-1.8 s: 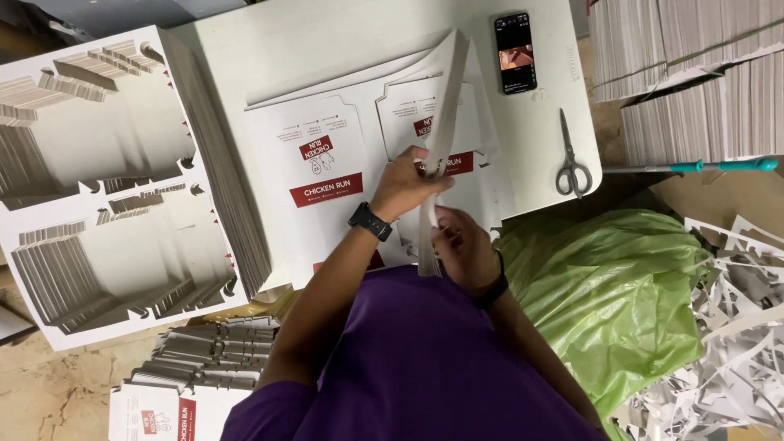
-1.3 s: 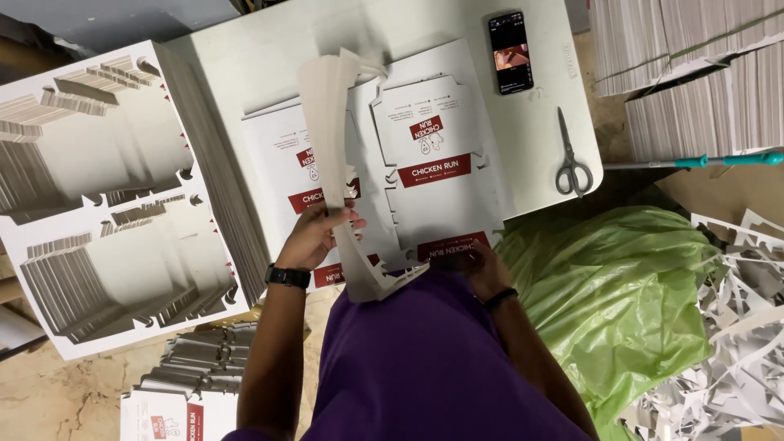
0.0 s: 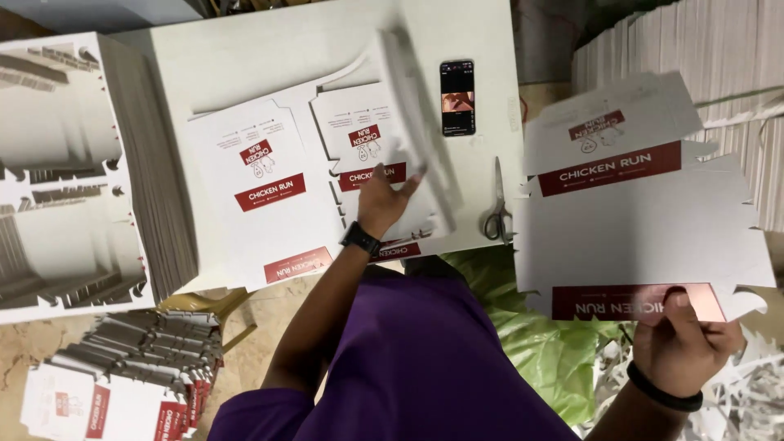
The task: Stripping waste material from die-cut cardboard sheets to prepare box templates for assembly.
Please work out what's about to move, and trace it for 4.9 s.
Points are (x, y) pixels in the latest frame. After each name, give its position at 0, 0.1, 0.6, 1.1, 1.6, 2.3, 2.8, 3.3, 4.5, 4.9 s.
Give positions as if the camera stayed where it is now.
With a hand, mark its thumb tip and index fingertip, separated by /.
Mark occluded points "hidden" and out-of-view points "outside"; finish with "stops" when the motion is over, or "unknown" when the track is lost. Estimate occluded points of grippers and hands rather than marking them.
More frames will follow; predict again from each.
Chicken Run box template: (631, 202) (621, 197) (253, 276) outside (94, 424) (94, 417) stops
left hand: (422, 173)/(380, 165) (425, 180)/(392, 164) (226, 337)/(226, 327) outside outside (194, 368)/(190, 359) (285, 281)/(289, 275) (304, 265)/(303, 275) (309, 266)/(310, 276) (303, 271)/(308, 278)
right hand: (669, 297)/(690, 337) (666, 275)/(669, 284) (434, 267)/(416, 220) (259, 312)/(262, 303) (311, 314)/(322, 308) (355, 310)/(373, 299) (362, 264)/(369, 257) (372, 224)/(369, 217) (314, 268)/(277, 225) (306, 270)/(267, 220)

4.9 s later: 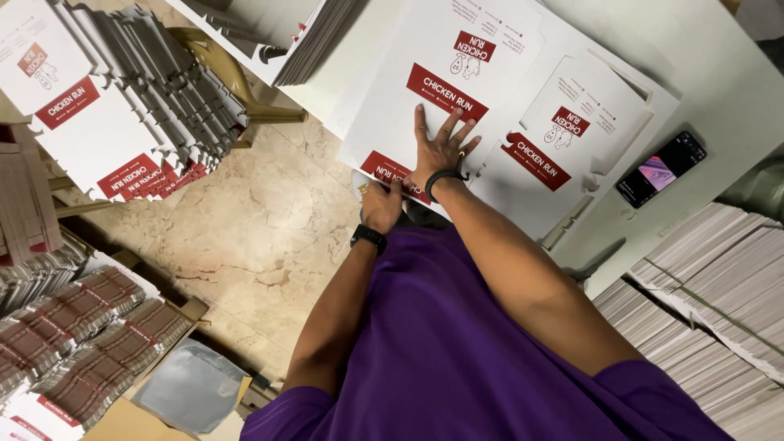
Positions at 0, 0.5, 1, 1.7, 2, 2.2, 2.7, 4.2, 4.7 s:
bunch of die-cut cardboard waste frames: (496, 125) (494, 128) (494, 134) (499, 119) (513, 112) (521, 90) (533, 99) (524, 126) (508, 128)
left hand: (403, 181)/(394, 187) (392, 188)/(388, 188) (400, 180)/(386, 198) (483, 149)/(520, 67) (483, 148)/(517, 72) (478, 136)/(490, 87) (486, 152)/(505, 85) outside (445, 1)/outside
right hand: (405, 182)/(422, 108) (404, 181)/(422, 108) (508, 107)/(542, 99) (519, 79)/(517, 96) (524, 86)/(527, 107) (511, 84)/(515, 114) (570, 44)/(535, 69) (562, 79)/(545, 85) (436, 19)/(432, 52)

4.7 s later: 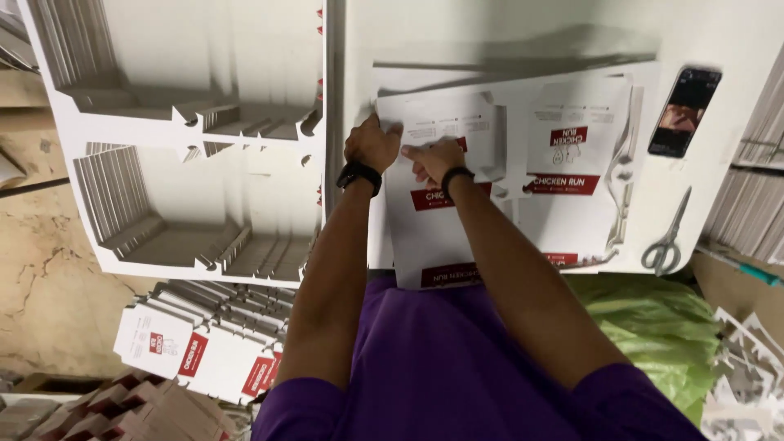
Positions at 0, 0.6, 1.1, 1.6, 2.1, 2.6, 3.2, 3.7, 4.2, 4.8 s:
bunch of die-cut cardboard waste frames: (514, 178) (512, 173) (510, 181) (507, 161) (514, 154) (513, 182) (512, 180) (506, 185) (507, 188) (509, 179)
bunch of Chicken Run box templates: (446, 196) (446, 196) (452, 193) (452, 188) (457, 177) (450, 191) (452, 200) (451, 202) (450, 209) (446, 199)
left hand: (399, 129)/(385, 127) (435, 157)/(409, 176) (397, 145)/(409, 160) (385, 157)/(403, 187) (378, 189)/(391, 213) (403, 258)/(379, 244) (405, 236)/(391, 237) (405, 243)/(398, 260) (409, 259)/(403, 267) (393, 268)/(392, 280)
right hand: (400, 148)/(413, 167) (401, 129)/(403, 150) (400, 203)/(420, 221) (416, 205)/(419, 215) (407, 186)/(429, 202) (405, 201)/(420, 210) (410, 264)/(425, 265) (417, 255)/(425, 264) (410, 289)/(429, 281) (404, 276)/(422, 277)

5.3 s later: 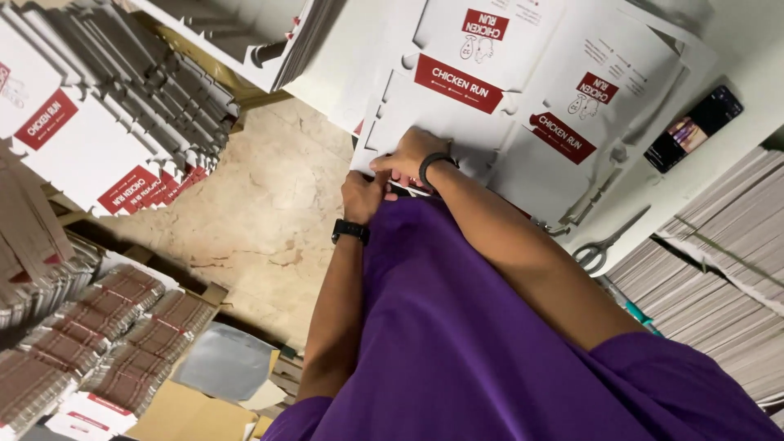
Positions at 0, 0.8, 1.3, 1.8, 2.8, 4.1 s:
bunch of die-cut cardboard waste frames: (519, 110) (520, 108) (522, 110) (522, 110) (514, 105) (497, 116)
left hand: (397, 170)/(387, 180) (375, 144)/(365, 170) (381, 145)/(364, 167) (380, 144)/(371, 165) (380, 186)/(377, 196) (440, 195)/(487, 128)
right hand: (369, 168)/(397, 180) (367, 165)/(396, 180) (372, 159)/(404, 171) (372, 157)/(402, 172) (394, 151)/(395, 160) (461, 201)/(437, 192)

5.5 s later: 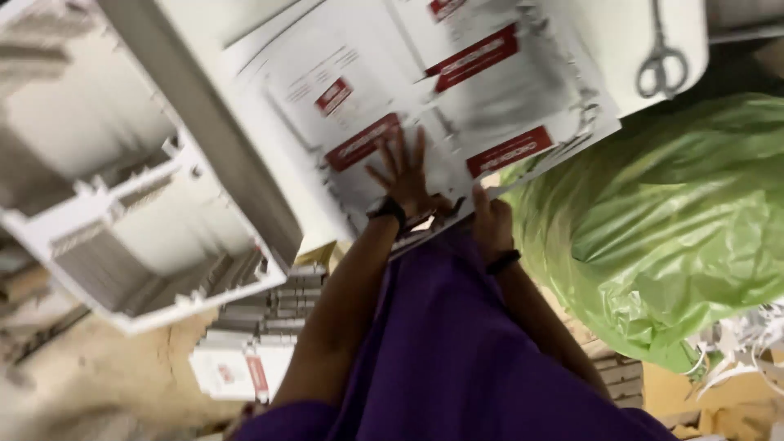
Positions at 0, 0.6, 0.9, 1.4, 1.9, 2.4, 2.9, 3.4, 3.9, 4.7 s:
bunch of die-cut cardboard waste frames: (423, 104) (422, 107) (422, 103) (418, 107) (418, 106) (418, 105) (415, 115) (417, 104) (415, 108) (498, 97)
left hand: (451, 205)/(417, 130) (330, 172)/(313, 144) (340, 178)/(314, 143) (331, 185)/(304, 158) (328, 189)/(318, 163) (330, 188)/(319, 161) (334, 175)/(319, 145) (336, 200)/(323, 171) (330, 201)/(321, 168) (455, 265)/(486, 191)
right hand: (475, 188)/(478, 220) (480, 178)/(470, 216) (481, 178)/(472, 212) (486, 180)/(473, 213) (485, 179)/(472, 211) (485, 178)/(474, 209) (487, 177)/(475, 207) (488, 176)/(476, 207) (479, 211)/(490, 224) (578, 44)/(522, 8)

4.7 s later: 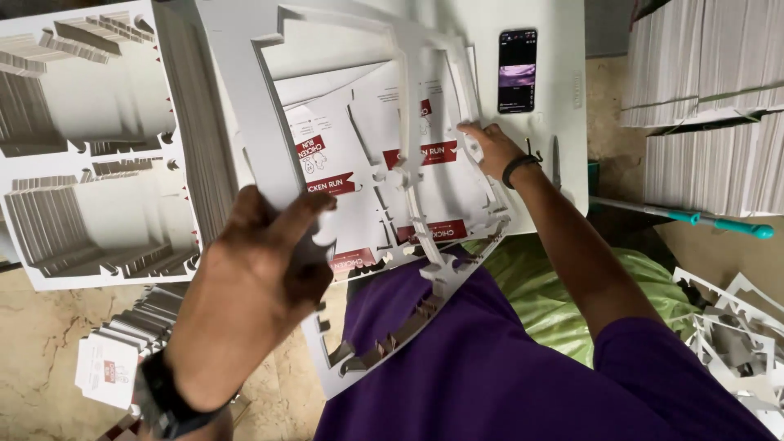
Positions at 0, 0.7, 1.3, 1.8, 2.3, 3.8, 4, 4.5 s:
bunch of die-cut cardboard waste frames: (407, 172) (393, 182) (363, 177) (366, 173) (367, 176) (372, 171) (371, 170) (356, 156)
left hand: (309, 255)/(334, 204) (262, 257)/(272, 204) (201, 258)/(231, 227) (255, 248)/(257, 221) (269, 239)/(270, 209) (271, 223)/(274, 200) (271, 224)/(272, 201) (211, 219)/(223, 194)
right hand: (492, 162)/(459, 125) (545, 151)/(521, 117) (482, 138)/(459, 124) (475, 146)/(457, 125) (477, 148)/(458, 129) (483, 148)/(467, 124) (485, 144)/(467, 121) (509, 108)/(488, 83)

